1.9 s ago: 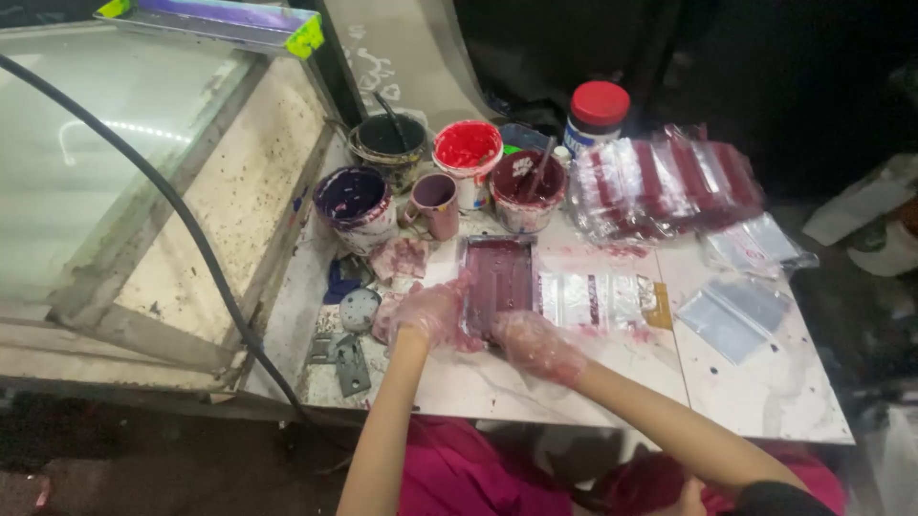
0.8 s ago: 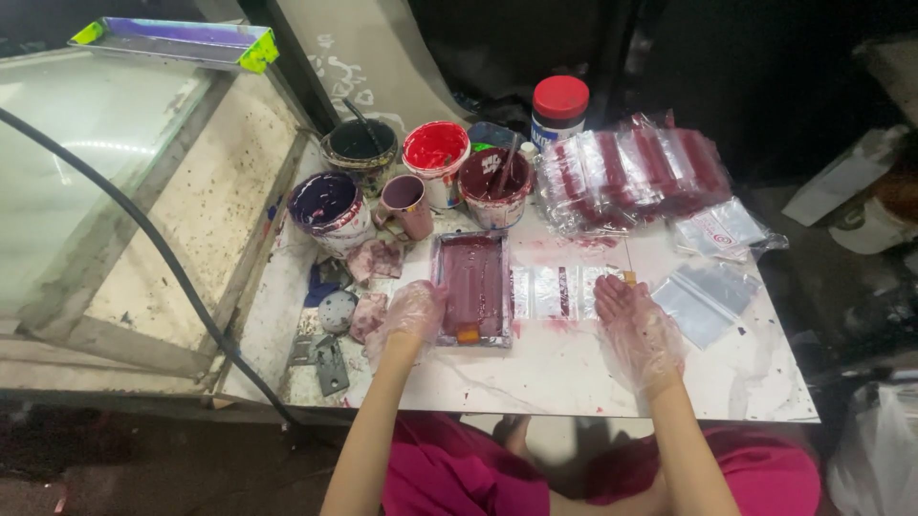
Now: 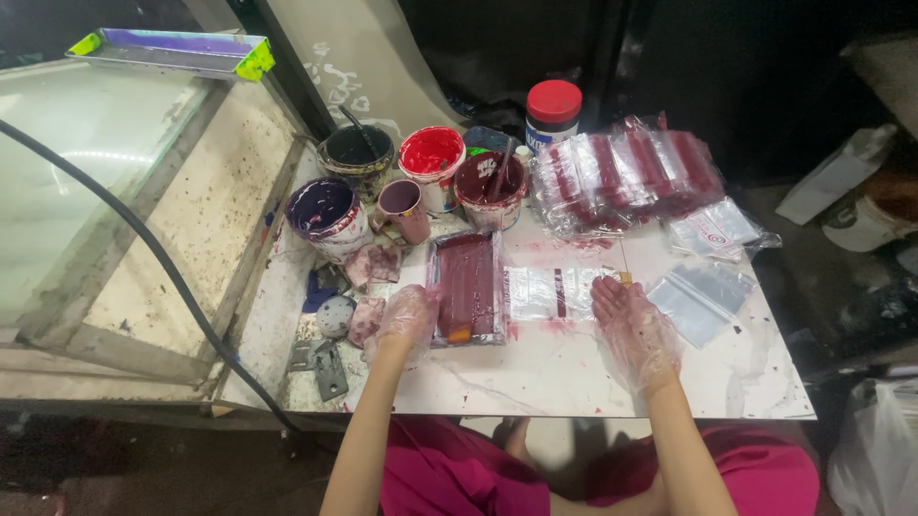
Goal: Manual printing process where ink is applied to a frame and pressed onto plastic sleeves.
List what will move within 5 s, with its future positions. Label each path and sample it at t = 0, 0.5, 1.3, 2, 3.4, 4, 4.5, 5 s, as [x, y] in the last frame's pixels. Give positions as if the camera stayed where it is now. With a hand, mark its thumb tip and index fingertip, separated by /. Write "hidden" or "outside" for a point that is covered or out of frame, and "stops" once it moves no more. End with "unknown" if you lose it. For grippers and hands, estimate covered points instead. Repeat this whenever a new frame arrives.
small screen printing frame with maroon ink: [466, 288] [449, 284] [594, 300] [604, 297] stops
small orange squeegee: [458, 334] [458, 334] [458, 334] [458, 334] [626, 267] [628, 323] [604, 263] [617, 324]
left hand: [437, 301]/[432, 308] [428, 312]/[424, 325] [561, 303]/[552, 311] [576, 304]/[564, 312] [575, 340]/[567, 313] [579, 326]/[567, 306] [595, 345]/[568, 295] [563, 330]/[557, 304]
right hand: [637, 283]/[609, 277] [636, 287]/[608, 281] [710, 320]/[674, 312] [698, 311]/[665, 304] [621, 274]/[615, 269] [635, 327]/[631, 337] [597, 266]/[593, 264] [627, 338]/[604, 332]

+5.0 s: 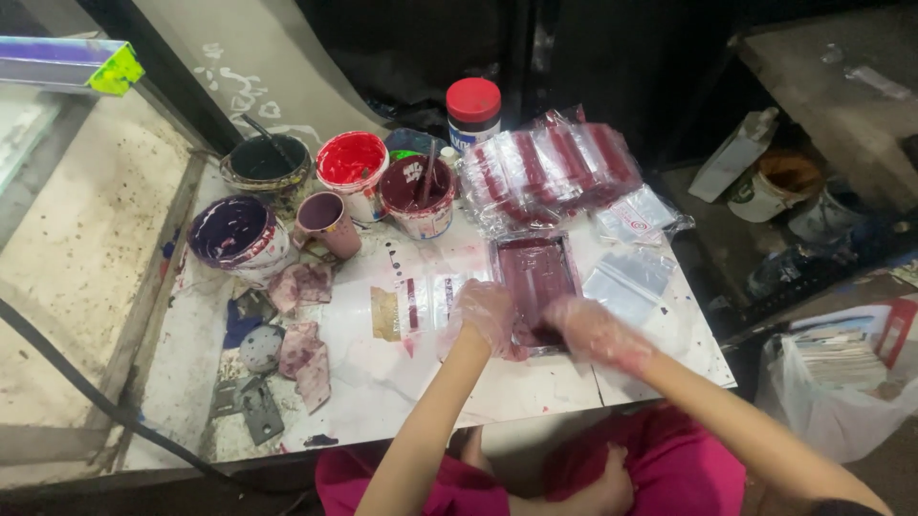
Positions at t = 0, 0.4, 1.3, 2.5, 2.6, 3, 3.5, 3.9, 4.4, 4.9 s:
small orange squeegee: [544, 330] [543, 330] [543, 331] [537, 250] [513, 255] [537, 297] [542, 246] [543, 284] [546, 330] [541, 297]
left hand: [500, 333]/[492, 307] [531, 368]/[508, 271] [506, 311]/[501, 310] [516, 307]/[508, 310] [517, 308]/[510, 312] [513, 317]/[509, 322] [499, 309]/[501, 324] [516, 344]/[493, 312] [502, 315]/[500, 318] [504, 323]/[502, 320]
right hand: [561, 334]/[540, 331] [556, 284]/[545, 285] [562, 335]/[545, 331] [544, 245]/[544, 254] [521, 256]/[521, 259] [549, 295]/[540, 295] [554, 253]/[546, 255] [552, 251]/[550, 259] [560, 324]/[552, 324] [551, 299]/[544, 297]

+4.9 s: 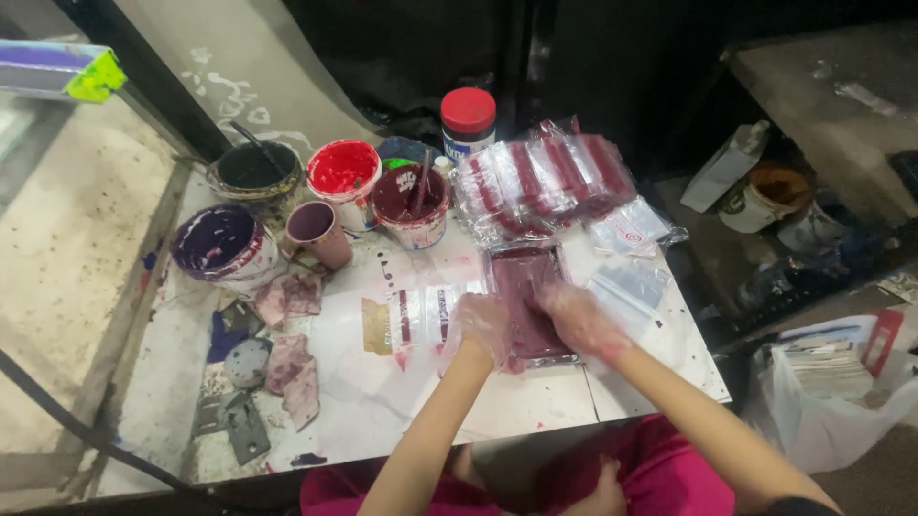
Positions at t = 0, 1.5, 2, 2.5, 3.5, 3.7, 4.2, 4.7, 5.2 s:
small orange squeegee: [534, 304] [547, 316] [519, 264] [540, 324] [527, 262] [529, 274] [534, 306] [539, 336] [517, 270]
right hand: [543, 306]/[537, 305] [561, 315]/[551, 319] [522, 264]/[528, 273] [545, 319]/[533, 320] [524, 260]/[522, 262] [540, 310]/[529, 305] [526, 283]/[529, 286] [554, 329]/[542, 327] [515, 260]/[521, 270]

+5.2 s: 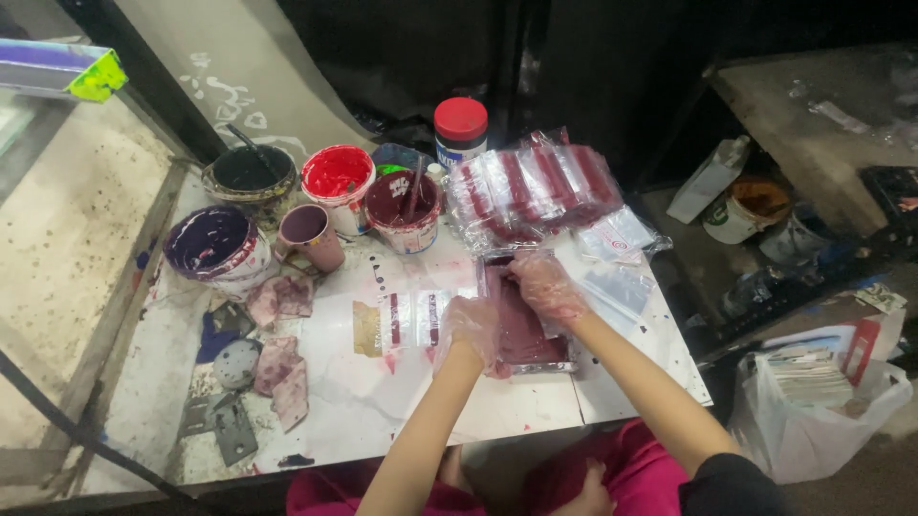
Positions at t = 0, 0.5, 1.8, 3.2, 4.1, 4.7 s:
small orange squeegee: [509, 277] hidden hidden [518, 267] [548, 372] [548, 372]
left hand: [478, 337]/[482, 325] [489, 332]/[488, 333] [499, 366]/[479, 337] [489, 310]/[488, 316] [501, 356]/[479, 313] [465, 374]/[455, 354]
right hand: [507, 267]/[514, 277] [539, 348]/[536, 351] [546, 295]/[546, 300] [522, 269]/[521, 273] [577, 319]/[578, 315] [562, 329]/[562, 336]

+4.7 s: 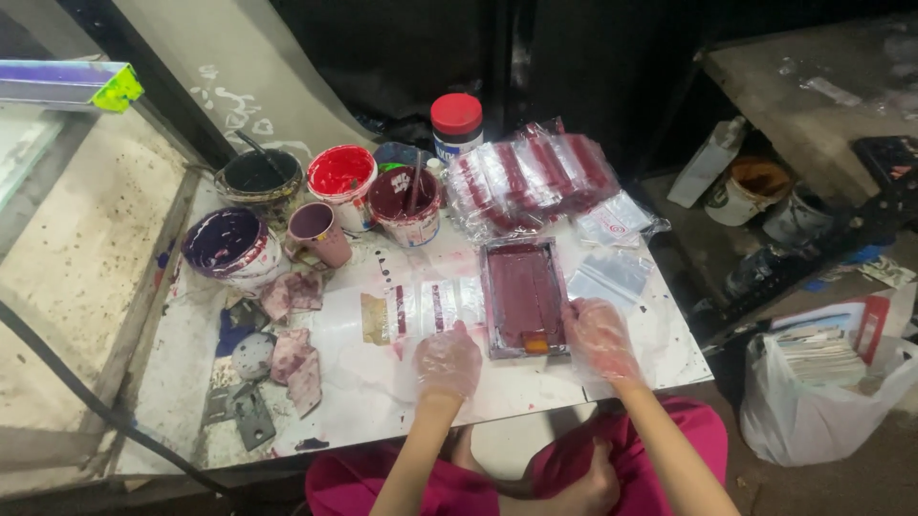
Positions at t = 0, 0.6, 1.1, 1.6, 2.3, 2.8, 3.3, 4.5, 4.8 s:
small screen printing frame with maroon ink: [524, 298] [529, 295] [517, 287] [299, 361] [282, 369] stops
plastic sleeve with maroon stripes: [448, 305] [448, 305] [448, 305] [448, 305] [459, 295] [464, 294] [468, 285] [527, 170] [527, 172]
left hand: [467, 355]/[457, 337] [464, 343]/[456, 336] [426, 366]/[418, 339] [281, 442]/[283, 449] [354, 310]/[368, 304] [382, 295]/[383, 287] [386, 268]/[384, 277] [463, 150]/[443, 165] [456, 136]/[443, 162]
right hand: [561, 309]/[562, 317] [569, 308]/[569, 314] [561, 303]/[560, 309] [353, 322]/[369, 333] [539, 266]/[537, 262] [542, 262]/[536, 265] [548, 253]/[551, 256] [595, 111]/[597, 119] [607, 113]/[608, 115]

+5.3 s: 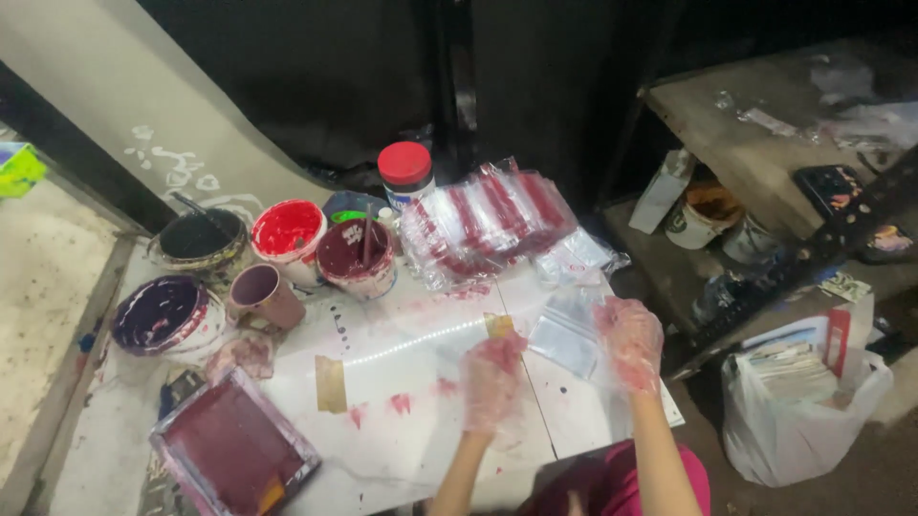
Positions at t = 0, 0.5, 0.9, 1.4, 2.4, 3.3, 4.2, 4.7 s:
blank clear plastic sleeve: hidden hidden hidden hidden [486, 399] [456, 373] [417, 374] [428, 375]
left hand: [516, 338]/[523, 354] [545, 380]/[548, 391] [508, 382]/[500, 389] [479, 397]/[476, 397] [472, 401]/[478, 401] [372, 370]/[369, 378] [336, 354]/[348, 361] [380, 354]/[379, 345]
right hand: [600, 307]/[608, 304] [617, 334]/[613, 332] [532, 453]/[519, 441] [548, 376]/[560, 364] [495, 410]/[495, 405] [624, 335]/[615, 310] [565, 379]/[558, 356] [574, 382]/[569, 358]

